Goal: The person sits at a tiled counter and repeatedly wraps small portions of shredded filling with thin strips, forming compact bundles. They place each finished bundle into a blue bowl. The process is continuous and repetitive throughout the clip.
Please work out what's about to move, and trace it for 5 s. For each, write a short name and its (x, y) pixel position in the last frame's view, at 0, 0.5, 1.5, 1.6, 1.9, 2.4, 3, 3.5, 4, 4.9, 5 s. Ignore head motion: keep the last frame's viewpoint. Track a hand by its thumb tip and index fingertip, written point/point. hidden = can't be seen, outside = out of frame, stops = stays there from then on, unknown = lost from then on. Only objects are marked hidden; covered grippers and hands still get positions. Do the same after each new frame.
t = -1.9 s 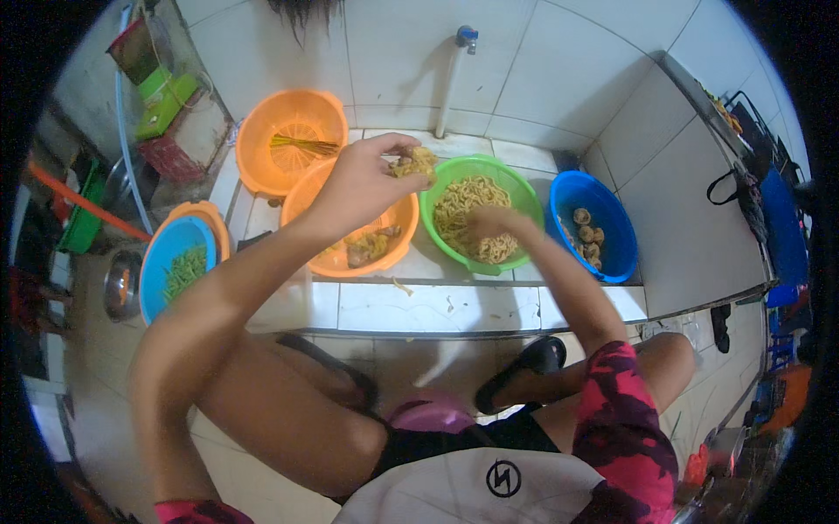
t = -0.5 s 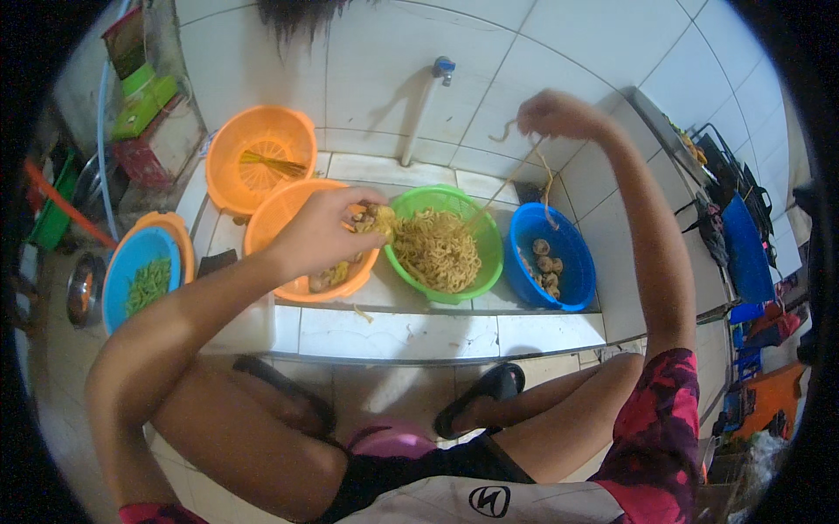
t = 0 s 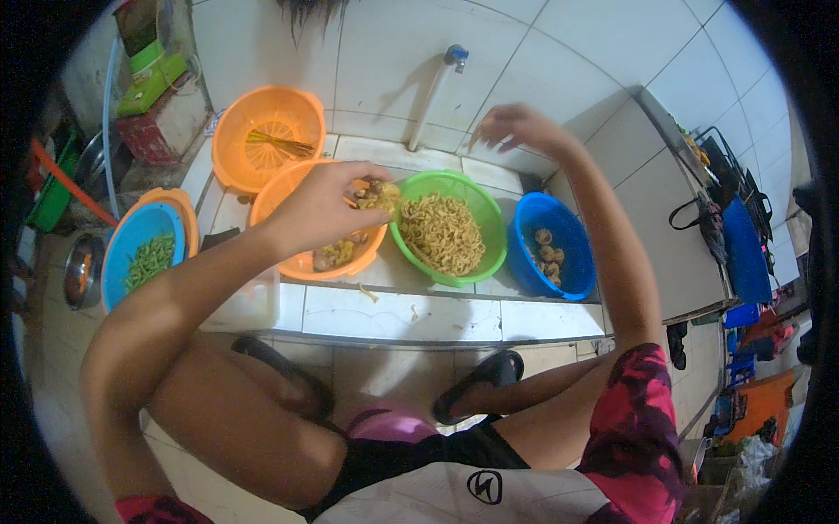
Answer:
yellowish-brown food bundle: (379, 198) (369, 195) (368, 194) (368, 195) (367, 195) (383, 186) (390, 187) (399, 200) (398, 201) (393, 222) (403, 230)
long pale yellow strip: (473, 141) (469, 152) (461, 171) (461, 189) (458, 206) (452, 236) (447, 237) (451, 234) (418, 223) stops
left hand: (383, 220)/(387, 186) (376, 219)/(374, 184) (372, 216)/(373, 180) (372, 216)/(373, 180) (371, 216)/(372, 182) (381, 187)/(378, 170) (387, 198)/(388, 169) (397, 208)/(396, 182) (401, 208)/(396, 187) (397, 241)/(400, 203) (400, 249)/(408, 212)
right hand: (485, 127)/(479, 131) (454, 202)/(458, 204) (479, 151)/(476, 158) (473, 180)/(471, 185) (454, 239)/(454, 232) (460, 223)/(457, 218) (460, 246)/(453, 229) (457, 236)/(453, 226) (429, 221)/(428, 214) (441, 219)/(440, 211) (440, 216)/(441, 209)

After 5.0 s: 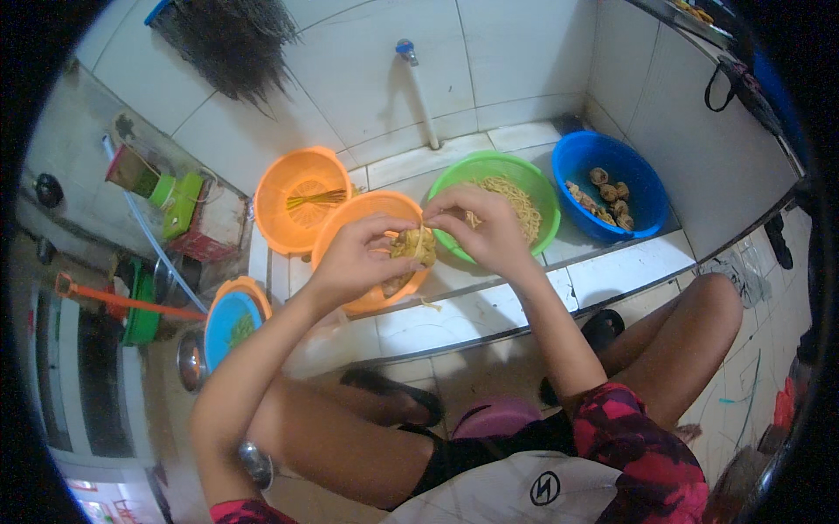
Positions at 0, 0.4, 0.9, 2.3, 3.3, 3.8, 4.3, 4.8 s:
yellowish-brown food bundle: (413, 246) (392, 217) (395, 240) (396, 229) (372, 219) (402, 249) (394, 257) (377, 229)
long pale yellow strip: (421, 238) (394, 218) (406, 241) (397, 229) (382, 220) (402, 250) (402, 257) (385, 230)
left hand: (415, 266)/(414, 227) (390, 231)/(383, 200) (400, 254)/(397, 224) (386, 244)/(383, 214) (377, 235)/(371, 199) (387, 261)/(393, 229) (387, 275)/(396, 239) (376, 247)/(373, 208)
right hand: (435, 221)/(434, 215) (405, 248)/(402, 245) (424, 244)/(420, 234) (409, 261)/(399, 253) (399, 269)/(393, 262) (416, 244)/(411, 237) (427, 254)/(416, 243) (403, 278)/(398, 269)

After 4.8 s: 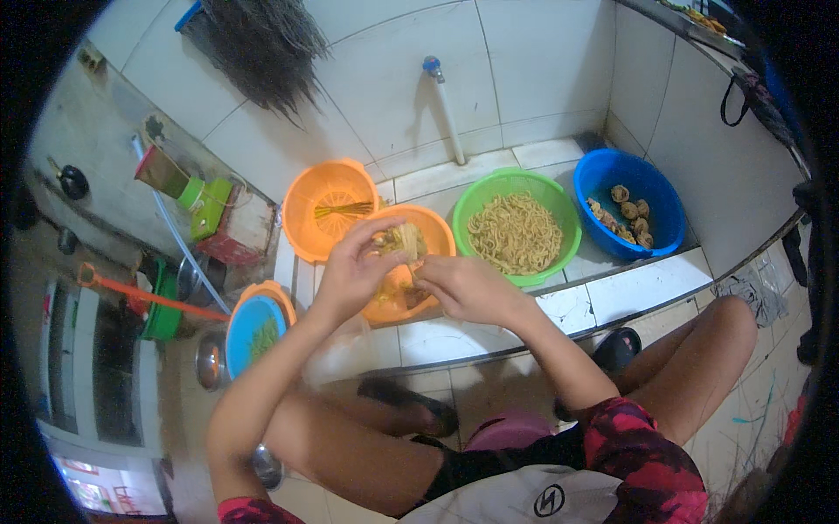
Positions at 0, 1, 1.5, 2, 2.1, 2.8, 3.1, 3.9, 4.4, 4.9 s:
yellowish-brown food bundle: (402, 241) (415, 236) (422, 246) (417, 244) (420, 245) (430, 242) (424, 232) (422, 234) (428, 241) (428, 240)
long pale yellow strip: (410, 242) (415, 239) (422, 253) (415, 248) (419, 250) (429, 249) (420, 234) (418, 232) (425, 244) (424, 240)
left hand: (401, 258)/(399, 221) (394, 236)/(393, 223) (412, 238)/(421, 231) (409, 236)/(416, 228) (412, 237)/(418, 229) (423, 237)/(423, 228) (424, 244)/(422, 215) (419, 237)/(415, 215) (420, 236)/(424, 224) (422, 238)/(421, 229)
right hand: (426, 289)/(421, 280) (439, 242)/(437, 234) (440, 245)/(439, 233) (421, 264)/(429, 245) (422, 264)/(432, 245) (431, 261)/(442, 246) (443, 246)/(446, 238) (444, 237)/(444, 229) (441, 242)/(448, 235) (426, 258)/(433, 249)

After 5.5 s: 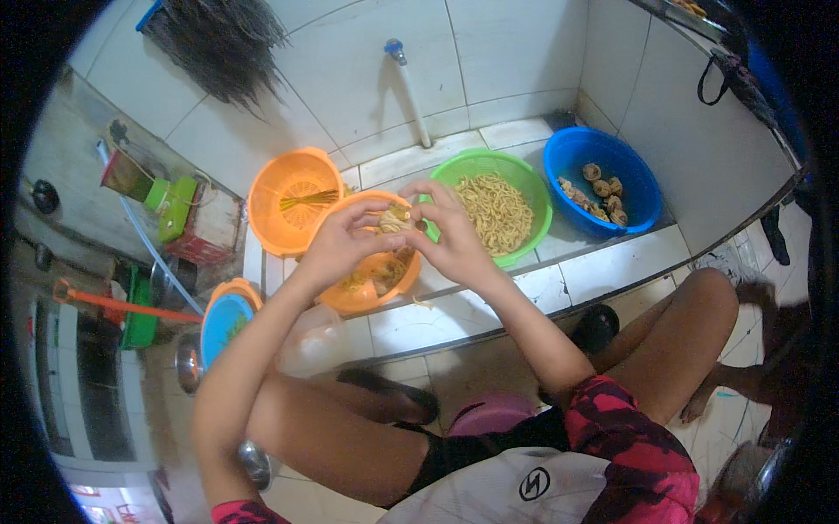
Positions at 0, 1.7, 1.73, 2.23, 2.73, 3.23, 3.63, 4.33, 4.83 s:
yellowish-brown food bundle: (396, 223) (394, 233) (395, 234) (394, 240) (380, 197) (384, 207) (388, 211) (385, 217) (391, 220)
long pale yellow strip: (392, 223) (397, 237) (397, 239) (399, 246) (385, 201) (389, 211) (394, 215) (392, 221) (396, 225)
long pale yellow strip: hidden hidden hidden hidden hidden (499, 156) (473, 109) (453, 84) (477, 111)
left hand: (396, 239)/(390, 208) (403, 248)/(402, 198) (403, 249)/(402, 199) (402, 257)/(408, 208) (388, 207)/(390, 180) (391, 222)/(396, 189) (395, 225)/(402, 193) (392, 233)/(400, 201) (395, 236)/(404, 207)
right hand: (404, 237)/(416, 228) (412, 228)/(409, 220) (413, 228)/(409, 219) (415, 235)/(414, 225) (496, 215)/(493, 194) (492, 139)/(492, 137) (484, 54)/(468, 41) outside (462, 49)/(473, 44)

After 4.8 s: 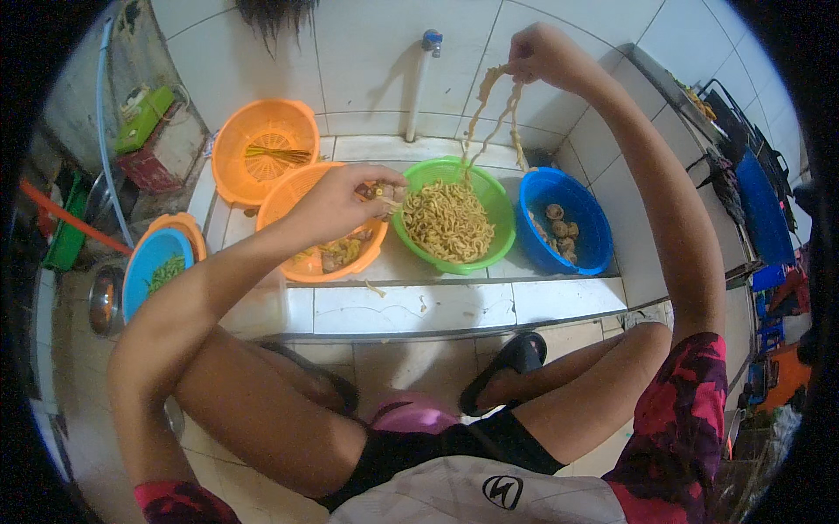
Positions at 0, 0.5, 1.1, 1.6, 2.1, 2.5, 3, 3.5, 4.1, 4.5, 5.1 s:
yellowish-brown food bundle: (384, 195) (390, 199) (386, 199) (385, 197) (388, 187) (389, 186) (391, 187) (397, 193) (392, 203) (403, 220) (384, 185)
long pale yellow strip: (496, 124) (490, 127) (494, 140) (483, 218) (454, 220) (456, 214) (450, 218) (412, 206) (404, 214) (430, 216) (391, 208)
left hand: (384, 211)/(401, 187) (387, 210)/(404, 187) (389, 216)/(405, 191) (385, 216)/(398, 190) (389, 184)/(392, 165) (385, 191)/(386, 166) (392, 195)/(392, 177) (398, 200)/(396, 185) (399, 219)/(399, 186) (406, 237)/(410, 210) (385, 196)/(378, 173)
right hand: (510, 68)/(520, 67) (521, 52)/(521, 62) (495, 100)/(471, 84) (486, 226)/(484, 218) (464, 219)/(462, 215) (473, 216)/(463, 205) (462, 220)/(461, 214) (427, 206)/(424, 199) (425, 227)/(421, 211) (451, 204)/(450, 196) (406, 241)/(401, 228)

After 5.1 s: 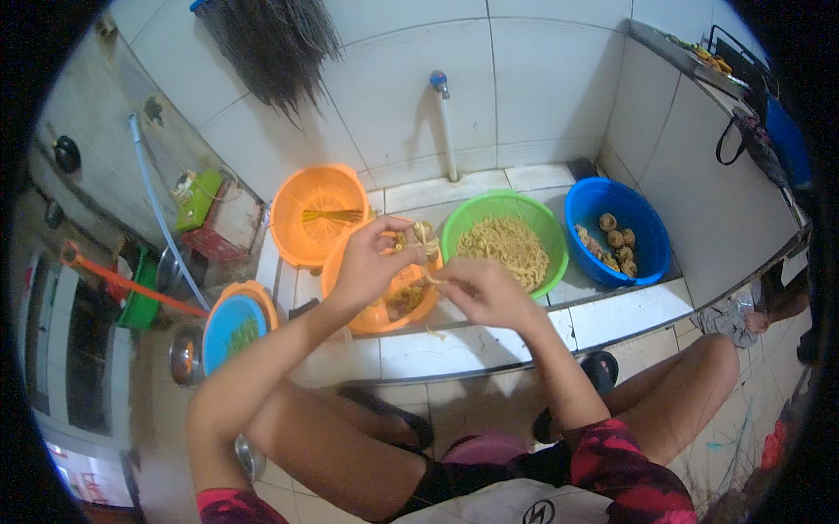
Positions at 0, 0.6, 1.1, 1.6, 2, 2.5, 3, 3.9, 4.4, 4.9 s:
yellowish-brown food bundle: (418, 241) (442, 269) (428, 273) (428, 255) (433, 283) (416, 247) (441, 282) (437, 285) (431, 247) (416, 251)
long pale yellow strip: (427, 262) (446, 264) (441, 279) (434, 257) (444, 285) (423, 249) (442, 280) (441, 284) (431, 245) (420, 250)
left hand: (420, 251)/(411, 230) (433, 278)/(433, 258) (427, 286)/(423, 262) (426, 263)/(423, 246) (425, 296)/(426, 275) (418, 257)/(408, 239) (431, 289)/(432, 266) (425, 298)/(434, 269) (413, 242)/(420, 245) (405, 236)/(419, 238)
right hand: (445, 290)/(439, 278) (454, 266)/(447, 261) (460, 268)/(457, 262) (439, 286)/(439, 286) (459, 269)/(456, 265) (436, 286)/(434, 286) (452, 271)/(447, 268) (452, 266)/(445, 266) (447, 247)/(443, 237) (441, 255)/(435, 246)

